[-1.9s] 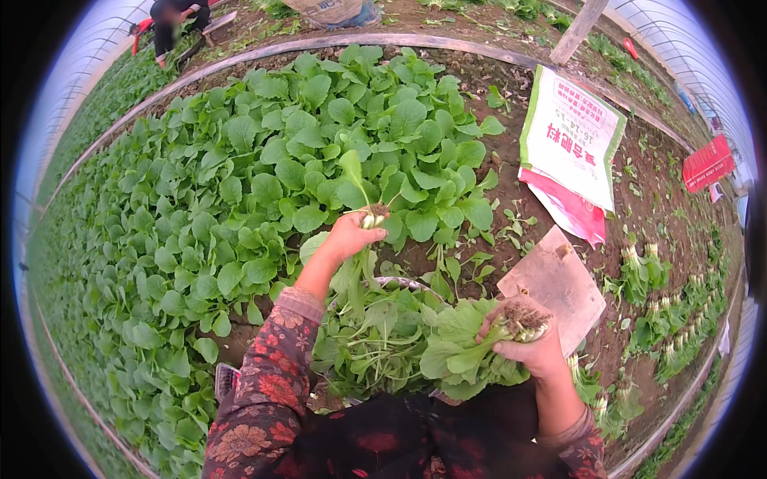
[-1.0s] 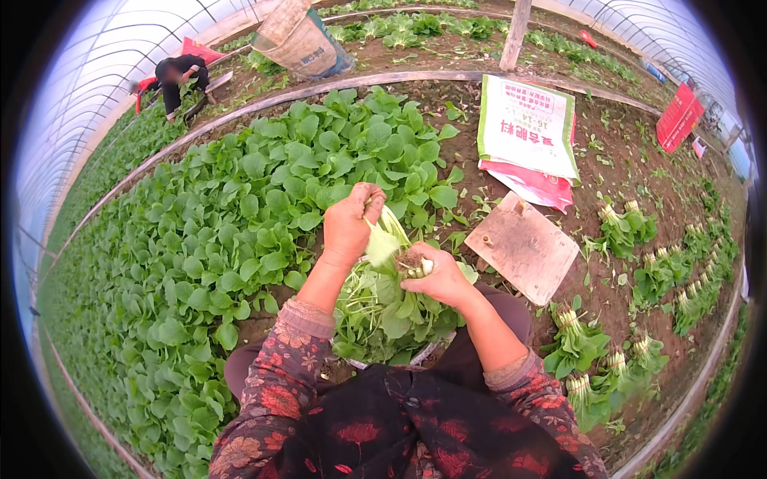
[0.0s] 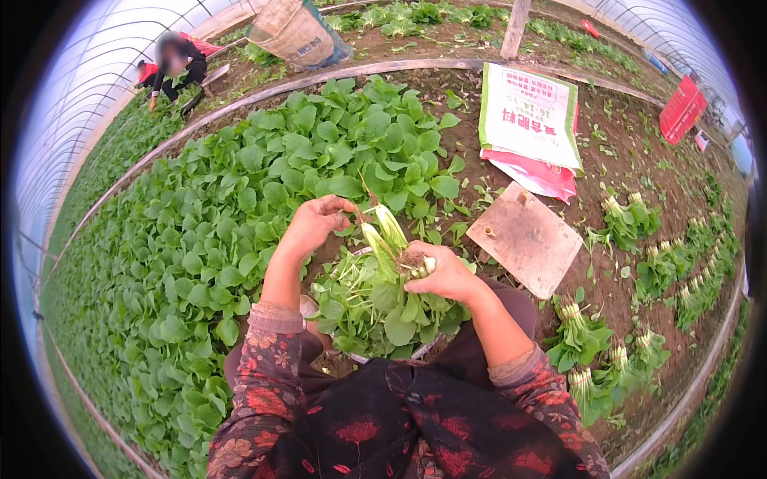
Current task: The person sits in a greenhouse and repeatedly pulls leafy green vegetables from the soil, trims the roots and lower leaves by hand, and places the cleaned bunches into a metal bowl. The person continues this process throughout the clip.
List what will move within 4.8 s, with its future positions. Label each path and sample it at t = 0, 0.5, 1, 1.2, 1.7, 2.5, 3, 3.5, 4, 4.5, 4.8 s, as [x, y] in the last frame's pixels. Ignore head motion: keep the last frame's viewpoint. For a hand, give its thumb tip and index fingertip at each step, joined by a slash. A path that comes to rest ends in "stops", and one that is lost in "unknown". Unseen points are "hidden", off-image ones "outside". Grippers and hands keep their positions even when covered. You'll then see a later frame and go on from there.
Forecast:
bunch of leafy greens: [407, 287] [406, 292] [421, 286] [423, 277] [432, 270] [427, 270] [430, 271] [410, 278] [428, 268] [548, 233] [546, 235]
left hand: [344, 206]/[348, 204] [353, 206]/[356, 199] [379, 219]/[379, 193] [391, 225]/[382, 194] [418, 245]/[417, 210] [413, 237]/[419, 209] [418, 238]/[421, 209] [435, 223]/[434, 200] [465, 220]/[468, 209] [577, 200]/[578, 188] [527, 195]/[526, 193]
right hand: [408, 288]/[400, 263] [405, 290]/[398, 264] [422, 271]/[408, 240] [428, 250]/[421, 226] [433, 240]/[435, 218] [431, 239]/[434, 217] [430, 239]/[430, 218] [418, 247]/[417, 214] [428, 239]/[442, 177] [533, 230]/[586, 207] [533, 237]/[544, 205]

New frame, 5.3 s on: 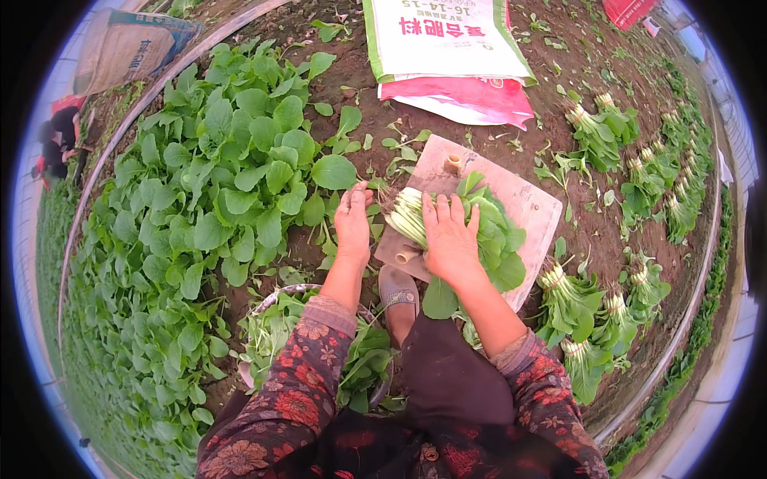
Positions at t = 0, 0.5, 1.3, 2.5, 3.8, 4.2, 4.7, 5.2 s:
bunch of leafy greens: [458, 234] [458, 237] [483, 232] [446, 232] [449, 239] stops
bunch of leafy greens: hidden hidden hidden hidden [236, 420] [281, 403] [298, 406] [294, 387]
left hand: [361, 191]/[370, 190] [391, 249]/[388, 239] [239, 290]/[235, 284] [222, 306]/[216, 297] [206, 423]/[175, 382] [214, 392]/[196, 370] [240, 397]/[229, 378] [208, 372]/[212, 359]
right hand: [437, 244]/[432, 194] [432, 247]/[429, 201] [458, 256]/[443, 195] [371, 270]/[347, 232] [261, 431]/[233, 372] [292, 426]/[275, 401] [308, 415]/[289, 388] [306, 407]/[287, 380]

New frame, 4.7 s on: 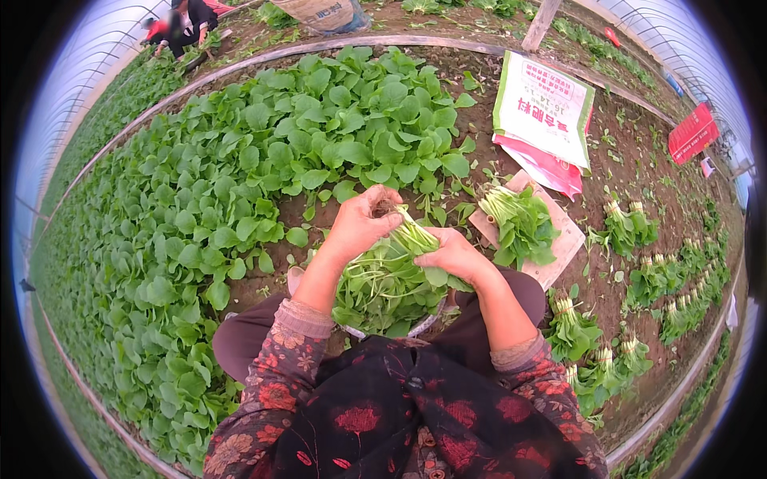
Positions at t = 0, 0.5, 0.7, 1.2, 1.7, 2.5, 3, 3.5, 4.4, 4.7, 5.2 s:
bunch of leafy greens: [422, 244] [416, 240] [413, 235] [409, 243] [420, 247] [416, 254] [409, 264] [437, 264] [379, 233] [388, 217] [390, 199]
left hand: [396, 211]/[395, 197] [353, 201]/[353, 200] [390, 223]/[395, 214] [407, 229]/[409, 211] [417, 237]/[421, 223] [413, 241]/[411, 221] [422, 262]/[429, 249] [397, 267]/[393, 248] [302, 235]/[301, 237] [304, 236]/[302, 233] [295, 250]/[295, 251]
right hand: [418, 261]/[409, 240] [415, 259]/[411, 236] [405, 254]/[404, 227] [414, 222]/[415, 204] [430, 213]/[421, 207] [423, 220]/[421, 212] [426, 224]/[408, 211] [433, 232]/[428, 231] [365, 234]/[365, 228] [376, 234]/[373, 223] [382, 218]/[377, 208]

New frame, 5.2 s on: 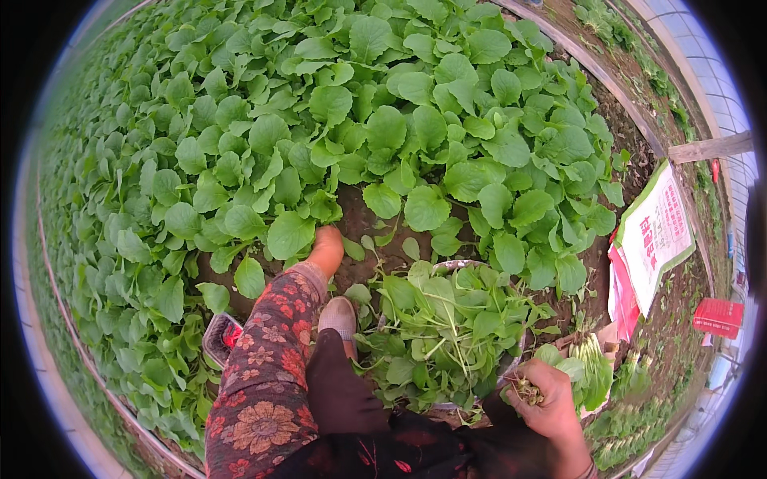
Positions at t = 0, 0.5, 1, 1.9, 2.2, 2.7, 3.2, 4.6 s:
bunch of leafy greens: [533, 383] [537, 381] [544, 373] [551, 394] [541, 400] [533, 420] [521, 415] [535, 434]
left hand: [332, 244]/[331, 242] [338, 211]/[334, 202] [325, 215]/[323, 209] [391, 239]/[394, 211] [524, 332]/[543, 282] [570, 392]/[583, 369] [589, 411]/[625, 355] [566, 402]/[582, 381]
right hand: [509, 394]/[512, 381] [506, 403]/[508, 380] [511, 392]/[516, 370] [523, 400]/[533, 385] [530, 398]/[536, 388] [514, 422]/[539, 386] [506, 418]/[517, 383] [526, 433]/[540, 390]

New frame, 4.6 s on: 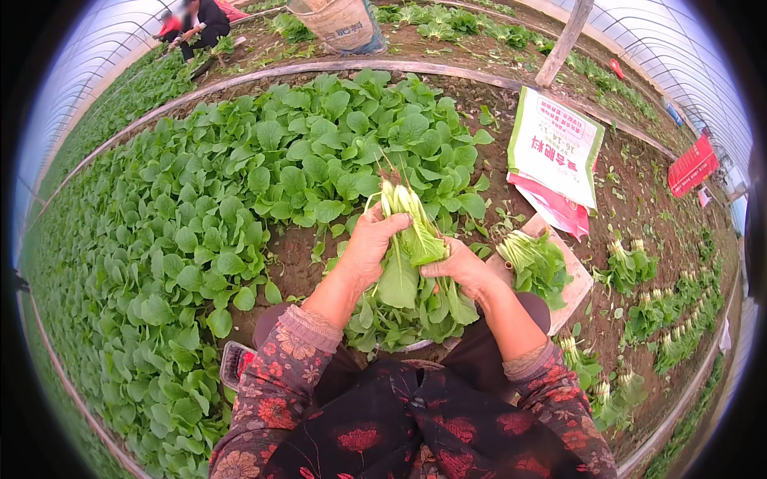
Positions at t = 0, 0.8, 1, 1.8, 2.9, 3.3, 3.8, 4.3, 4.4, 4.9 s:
bunch of leafy greens: [443, 278] [454, 252] [449, 253] [429, 256] [428, 256] [427, 270] [414, 274] [409, 258] stops
left hand: [407, 218]/[410, 204] [415, 239]/[421, 224] [418, 244]/[425, 229] [416, 232]/[419, 224] [419, 226]/[421, 205] [420, 231]/[425, 206] [375, 235]/[374, 244] [327, 255]/[325, 250] [302, 272]/[299, 268] [283, 274]/[277, 264]
right hand: [420, 270]/[413, 241] [435, 226]/[438, 220] [431, 226]/[436, 221] [432, 227]/[429, 212] [427, 227]/[426, 211] [429, 238]/[422, 222] [413, 237]/[401, 224] [407, 228]/[404, 213] [402, 236]/[401, 220] [403, 246]/[413, 237]

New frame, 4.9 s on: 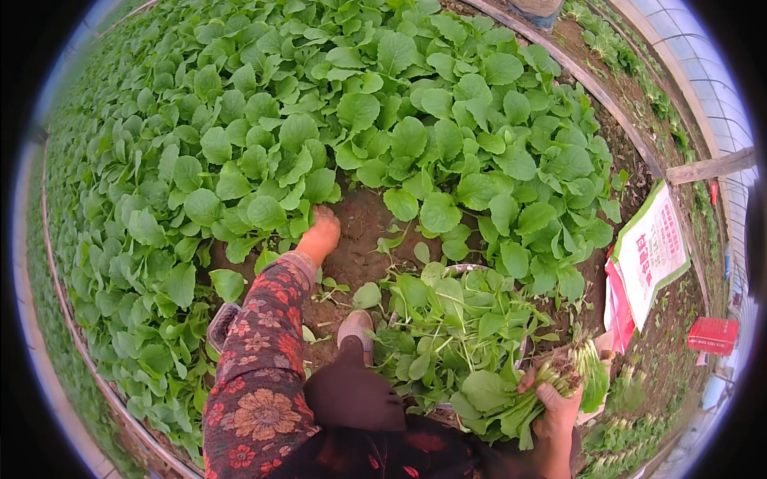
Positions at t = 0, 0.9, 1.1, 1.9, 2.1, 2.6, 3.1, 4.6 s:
bunch of leafy greens: [527, 398] [520, 418] [521, 434] [504, 445] [511, 442] [532, 438] [527, 449] [534, 429]
left hand: [331, 233]/[328, 217] [343, 256]/[337, 244] [371, 241]/[371, 225] [575, 389]/[579, 368] [565, 380]/[559, 354] [514, 338]/[521, 304] [553, 421]/[564, 388] [551, 411]/[553, 391]
right hand: [540, 383]/[546, 362] [536, 408]/[541, 379] [530, 422]/[536, 394] [509, 439]/[513, 415] [514, 436]/[517, 419] [535, 436]/[541, 423] [527, 447]/[531, 423] [579, 408]/[582, 382]

